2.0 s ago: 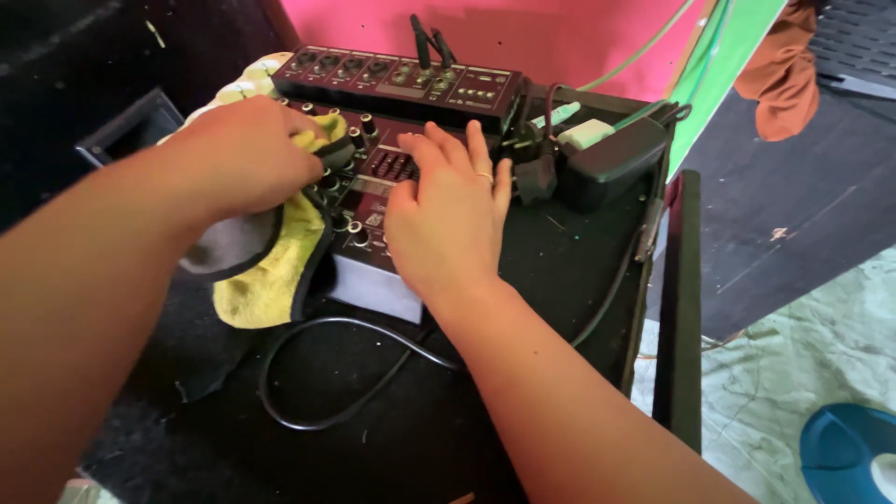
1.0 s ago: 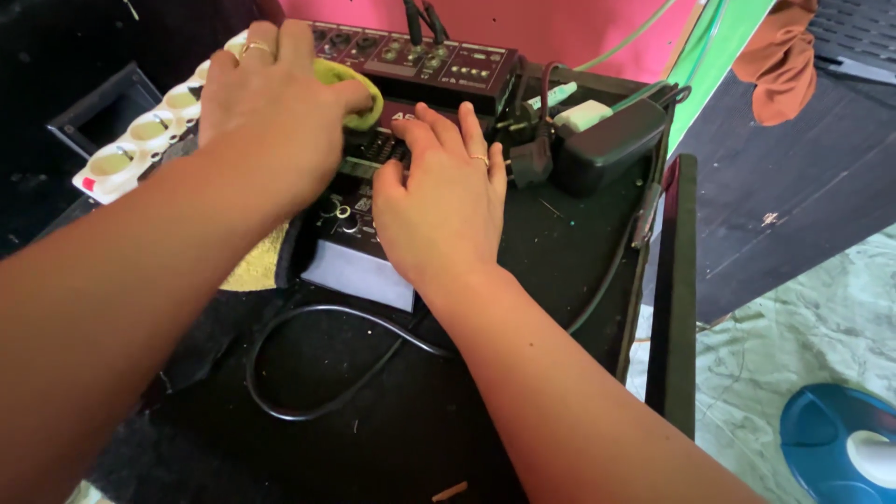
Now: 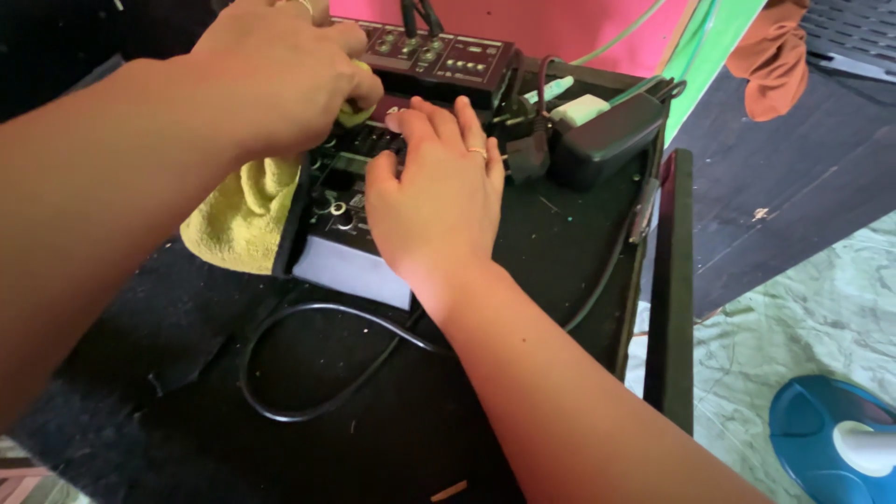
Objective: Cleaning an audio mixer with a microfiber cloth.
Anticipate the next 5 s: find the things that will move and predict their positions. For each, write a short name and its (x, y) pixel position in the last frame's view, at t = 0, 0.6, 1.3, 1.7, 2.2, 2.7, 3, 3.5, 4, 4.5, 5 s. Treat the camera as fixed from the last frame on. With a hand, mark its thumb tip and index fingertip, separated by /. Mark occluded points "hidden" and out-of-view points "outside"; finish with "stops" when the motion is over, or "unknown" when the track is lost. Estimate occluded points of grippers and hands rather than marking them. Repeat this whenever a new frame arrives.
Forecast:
yellow and gray microfiber cloth: (252, 207) (243, 248) (234, 257) (185, 259) (181, 255) (177, 260) (200, 249) (205, 258) (237, 234) (233, 228) (231, 217)
left hand: (307, 125)/(362, 110) (244, 160)/(306, 143) (226, 190)/(237, 150) (189, 205)/(193, 157) (175, 210)/(144, 159) (162, 200)/(176, 158) (184, 178)/(161, 151) (226, 176)/(206, 128) (280, 135)/(253, 98) (285, 118)/(255, 87) (291, 141)/(297, 98)
right hand: (392, 157)/(397, 122) (396, 157)/(396, 121) (283, 232)/(278, 157) (276, 234)/(274, 158) (276, 230)/(274, 155) (276, 234)/(273, 156) (273, 235)/(272, 158) (281, 227)/(272, 169) (311, 213)/(334, 167) stops

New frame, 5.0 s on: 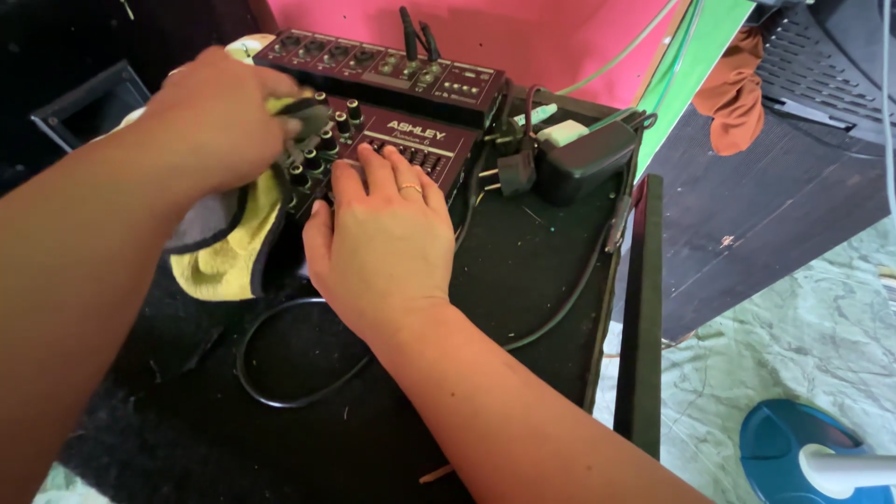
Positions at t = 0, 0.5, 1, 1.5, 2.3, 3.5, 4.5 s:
yellow and gray microfiber cloth: (238, 213) (241, 202) (316, 91) (250, 221) (260, 253) (292, 142) (243, 247)
left hand: (300, 144)/(307, 106) (300, 123)/(297, 81) (304, 121)/(323, 104) (295, 130)/(314, 106) (290, 174)/(271, 145) (294, 187)/(303, 160) (278, 185)/(249, 156)
right hand: (321, 209)/(345, 168) (323, 209)/(345, 174) (322, 210)/(343, 171) (321, 209)/(343, 173) (317, 206)/(338, 174) (321, 206)/(343, 165) (318, 197)/(330, 181)

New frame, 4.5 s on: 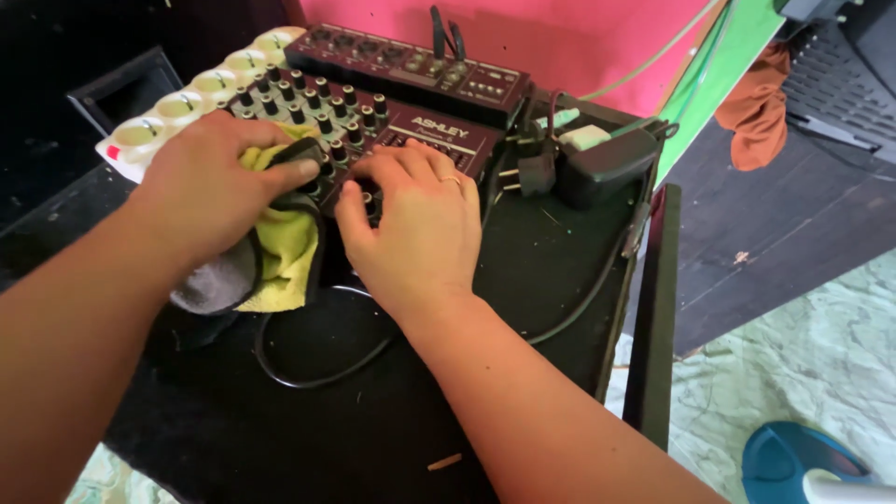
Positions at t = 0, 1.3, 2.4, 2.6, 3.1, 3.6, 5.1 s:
yellow and gray microfiber cloth: (270, 235) (301, 229) (303, 197) (325, 154) (321, 156) (341, 140) (498, 69)
left hand: (308, 177)/(281, 147) (278, 236)/(291, 202) (379, 80)/(377, 57) (395, 67)/(397, 50) (390, 82)/(403, 65) (396, 55)/(411, 37) (468, 88)/(492, 80)
right hand: (349, 190)/(360, 175) (351, 187)/(370, 179) (417, 120)/(469, 65) (418, 122)/(473, 73) (418, 122)/(472, 72) (421, 125)/(475, 74) (444, 137)/(522, 96)

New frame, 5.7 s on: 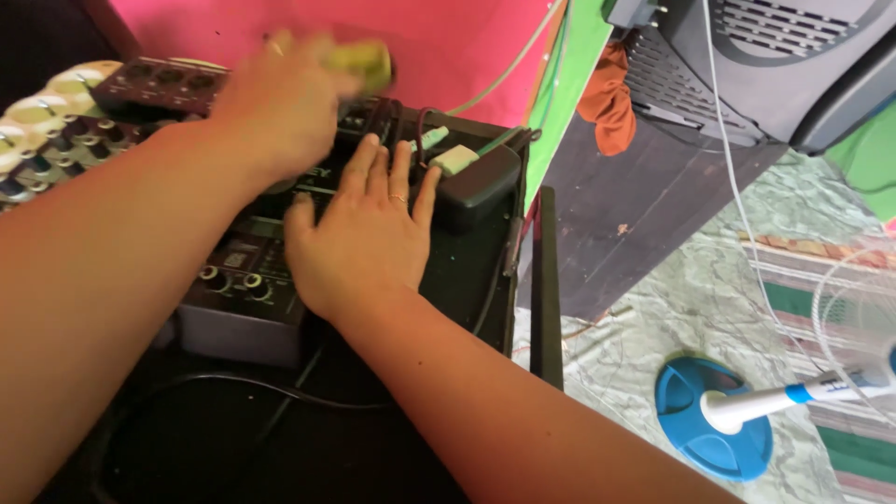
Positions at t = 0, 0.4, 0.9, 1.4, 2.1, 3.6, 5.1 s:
yellow and gray microfiber cloth: (357, 67) (389, 115) (336, 126) (292, 78) (324, 83) (202, 200) hidden
left hand: (322, 112)/(355, 95) (341, 119)/(380, 114) (296, 155)/(331, 142) (265, 156)/(311, 127) (308, 136)/(345, 103) (223, 147)/(287, 120) unknown
right hand: (305, 200)/(380, 138) (305, 202)/(380, 139) (304, 200)/(383, 140) (306, 203)/(379, 135) (310, 199)/(359, 132) (292, 169)/(349, 94) (273, 138)/(316, 81)

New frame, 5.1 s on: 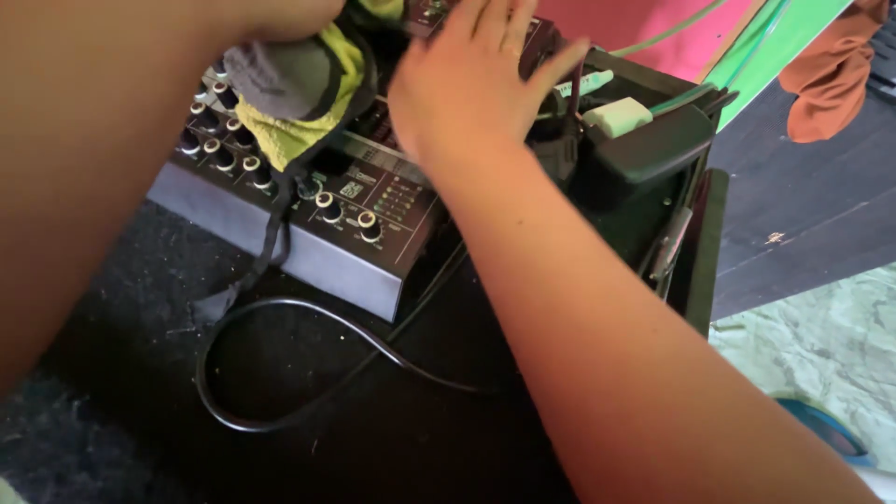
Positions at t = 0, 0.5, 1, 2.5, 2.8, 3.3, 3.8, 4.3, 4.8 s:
yellow and gray microfiber cloth: hidden hidden (284, 67) (263, 73) (268, 64) (273, 72) (277, 81) (216, 84) (165, 229)
right hand: (418, 51)/outside (412, 60)/outside (409, 60)/outside (411, 58)/outside (410, 55)/outside (410, 64)/outside (403, 56)/outside (383, 59)/outside (125, 133)/outside

